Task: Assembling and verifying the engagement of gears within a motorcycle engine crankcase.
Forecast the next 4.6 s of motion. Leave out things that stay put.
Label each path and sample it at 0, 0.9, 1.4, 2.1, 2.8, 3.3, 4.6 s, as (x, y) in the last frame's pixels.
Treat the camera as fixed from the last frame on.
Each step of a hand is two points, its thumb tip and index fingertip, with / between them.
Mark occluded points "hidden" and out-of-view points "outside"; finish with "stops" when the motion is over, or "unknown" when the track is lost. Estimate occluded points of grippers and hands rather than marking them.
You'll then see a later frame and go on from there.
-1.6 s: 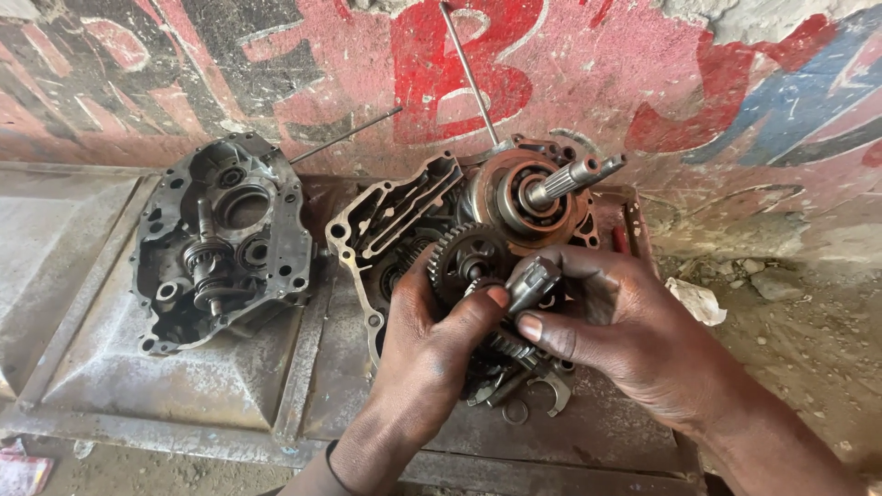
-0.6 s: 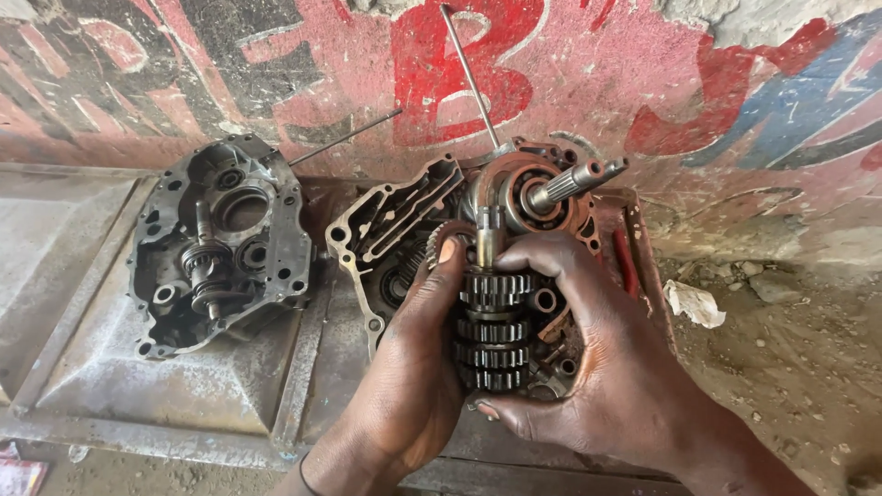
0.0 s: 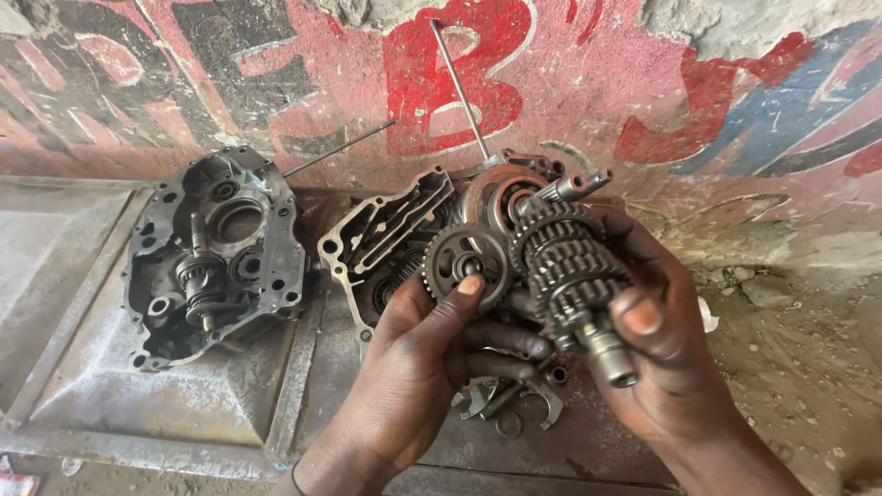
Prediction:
transmission shaft with stacked gears: (571, 273) (558, 274) (568, 272) (530, 266) (556, 267) (545, 266) (556, 263)
large gear with slotted holes: (467, 266) (440, 270) (459, 285) (527, 346) (538, 347) (523, 328) (566, 316)
left hand: (482, 282)/(502, 273) (448, 267)/(446, 260) (475, 284)/(468, 279) (525, 370)/(507, 304) (544, 362)/(536, 311) (531, 330)/(515, 276) (568, 337)/(556, 305)
right hand: (620, 307)/(568, 216) (638, 244)/(580, 207) (639, 225)/(573, 226) (590, 267)/(511, 228) (572, 281)/(572, 237) (582, 258)/(556, 235) (591, 256)/(585, 238)

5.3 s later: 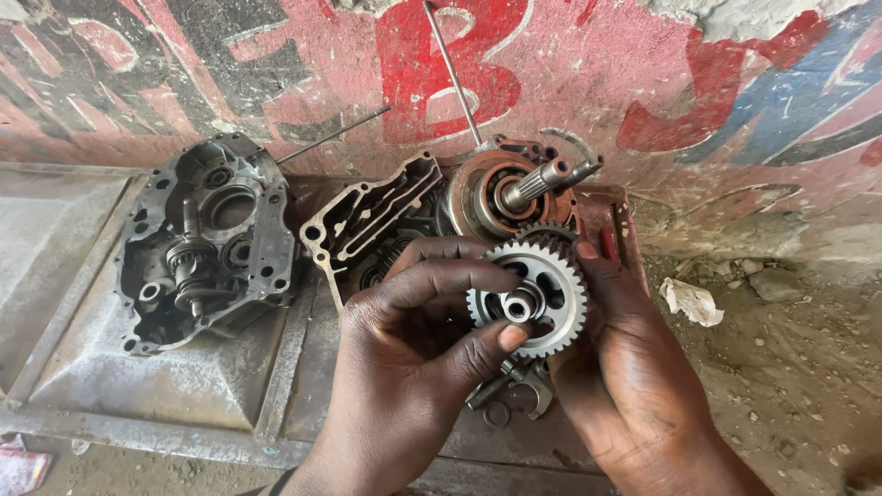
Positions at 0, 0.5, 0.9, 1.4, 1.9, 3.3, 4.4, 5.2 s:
left hand: (522, 334)/(505, 282) (523, 333)/(509, 289) (540, 343)/(517, 296) (528, 337)/(514, 304) (522, 328)/(505, 289) (523, 330)/(514, 282) (523, 338)/(507, 299) (548, 345)/(531, 290)
right hand: (573, 249)/(584, 217) (578, 246)/(583, 201) (586, 240)/(565, 210) (584, 238)/(566, 206) (584, 237)/(562, 203) (588, 245)/(558, 200) (575, 250)/(574, 213) (583, 246)/(553, 215)

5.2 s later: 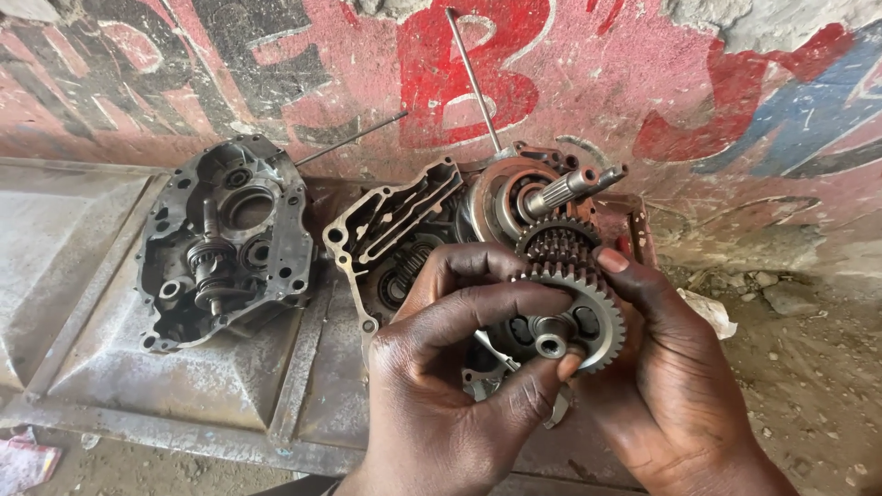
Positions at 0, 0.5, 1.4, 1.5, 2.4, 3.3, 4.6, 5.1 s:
transmission shaft with stacked gears: (558, 249) (560, 250) (554, 249) (546, 250) (513, 243) (442, 264) (390, 252) (393, 254)
large gear with slotted holes: (558, 321) (562, 326) (503, 277) (492, 269) (450, 252) (379, 227) (328, 208) (331, 213)
left hand: (577, 357)/(560, 301) (575, 357)/(564, 308) (506, 309)/(485, 264) (488, 296)/(466, 254) (432, 274)/(424, 232) (375, 239)/(450, 197) (322, 219)/(382, 199) (331, 227)/(368, 203)
right hand: (606, 257)/(574, 224) (604, 255)/(561, 233) (618, 237)/(592, 206) (614, 240)/(595, 205) (594, 247)/(585, 205) (495, 316)/(510, 285) (543, 465)/(515, 461) (525, 452)/(513, 463)

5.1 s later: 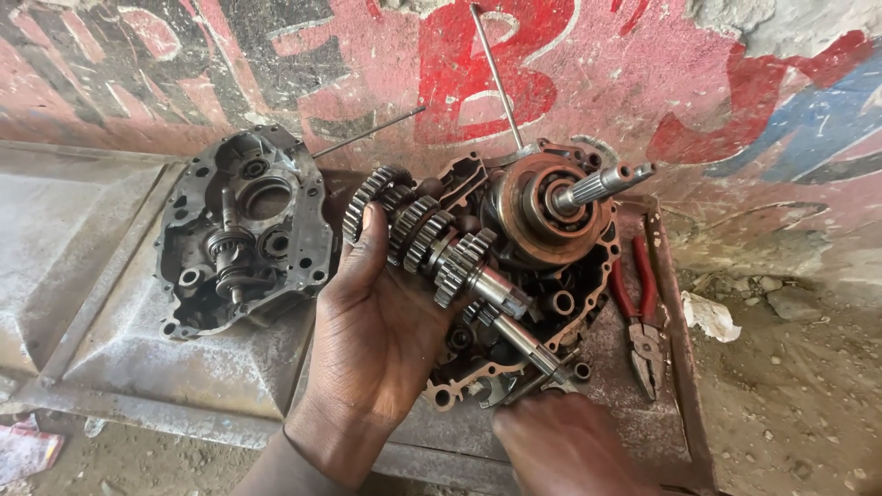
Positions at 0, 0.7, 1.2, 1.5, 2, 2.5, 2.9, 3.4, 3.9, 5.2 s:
thin metal washer: (542, 419) (542, 419) (542, 419) (542, 419) (542, 419) (542, 419) (542, 419) (553, 440) (591, 391) (570, 375)
left hand: (374, 215)/(409, 192) (374, 214)/(426, 196) (374, 215)/(414, 195) (373, 214)/(414, 196) (373, 211)/(413, 194) (372, 206)/(406, 188) (376, 208)/(413, 193) (377, 211)/(413, 195) (377, 210)/(408, 192) (384, 215)/(405, 188)
right hand: (543, 446)/(531, 457) (536, 451)/(524, 448) (570, 447)/(536, 433) (571, 429)/(526, 401) (565, 431)/(586, 408) (569, 427)/(575, 408) (557, 447)/(525, 414) (561, 449)/(540, 429) (582, 398)/(580, 385) (585, 379)/(551, 349)

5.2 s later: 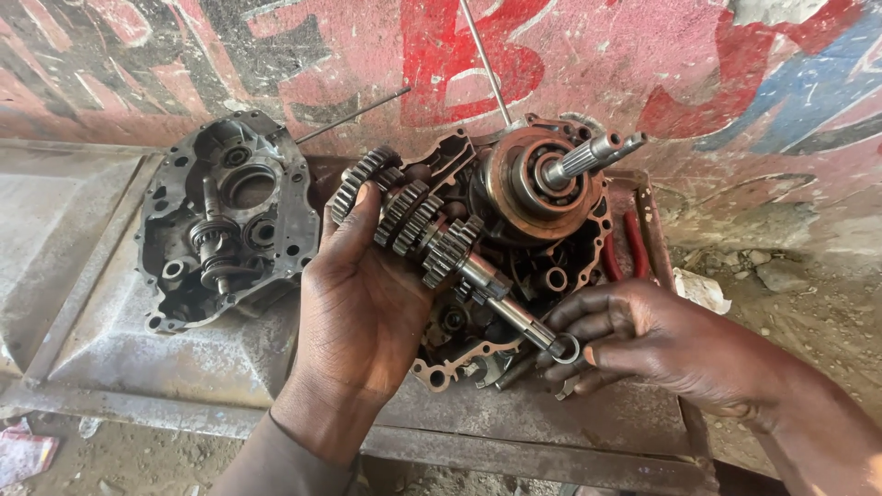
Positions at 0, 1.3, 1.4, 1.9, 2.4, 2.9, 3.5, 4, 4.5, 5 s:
transmission shaft with stacked gears: (419, 227) (420, 225) (421, 224) (421, 227) (419, 227) (419, 226) (419, 226) (428, 232) (428, 235) (452, 295)
large gear with slotted holes: (362, 180) (361, 181) (362, 181) (363, 181) (362, 180) (361, 182) (361, 181) (375, 186) (375, 188) (413, 232)
slender splined gear shaft: (515, 316) (515, 316) (515, 316) (512, 313) (518, 308) (521, 305) (525, 282) (526, 279) (529, 274) (528, 270)
left hand: (371, 194)/(391, 166) (373, 191)/(390, 167) (373, 192)/(391, 166) (372, 192)/(387, 166) (371, 191)/(390, 167) (374, 190)/(391, 167) (372, 192)/(390, 164) (386, 196)/(405, 173) (384, 196)/(413, 175) (449, 240)/(450, 233)
right hand: (580, 356)/(546, 327) (543, 359)/(554, 333) (536, 360)/(551, 336) (536, 361)/(556, 339) (543, 356)/(557, 328) (543, 352)/(556, 327) (548, 324)/(580, 286) (543, 314)/(575, 284) (552, 311)/(581, 275) (557, 303)/(583, 272)

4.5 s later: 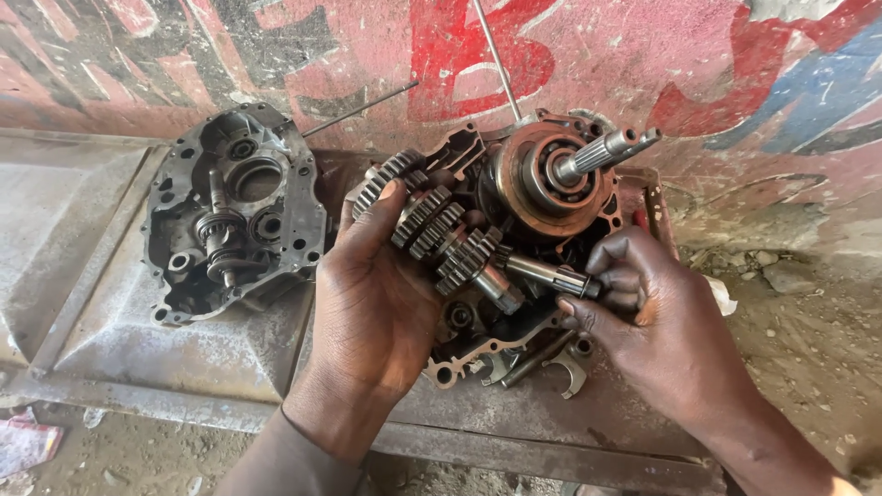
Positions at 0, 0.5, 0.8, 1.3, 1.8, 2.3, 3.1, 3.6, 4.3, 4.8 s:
transmission shaft with stacked gears: (438, 230) (462, 291) (492, 323) (500, 311) (499, 308) (497, 307) (500, 309) (496, 309) (456, 286) (428, 267)
large gear with slotted holes: (386, 182) (423, 227) (464, 255) (472, 246) (470, 244) (469, 242) (472, 243) (466, 243) (428, 210) (396, 189)
slender splined gear shaft: (537, 271) (537, 267) (539, 269) (537, 270) (536, 265) (537, 264) (538, 265) (534, 268) (530, 272) (517, 286)
left hand: (395, 189)/(424, 169) (459, 235)/(460, 228) (500, 255)/(495, 253) (500, 268)/(521, 272) (496, 264)/(525, 267) (495, 263)/(525, 267) (499, 265)/(522, 266) (495, 263)/(512, 266) (461, 231)/(465, 223) (426, 215)/(442, 195)
right hand: (561, 309)/(591, 273) (566, 301)/(594, 270) (568, 299)/(593, 270) (563, 309)/(585, 276) (564, 294)/(575, 273) (567, 297)/(584, 266) (567, 294)/(574, 277) (533, 298)/(538, 236) (526, 291)/(548, 264) (496, 296)/(498, 265)

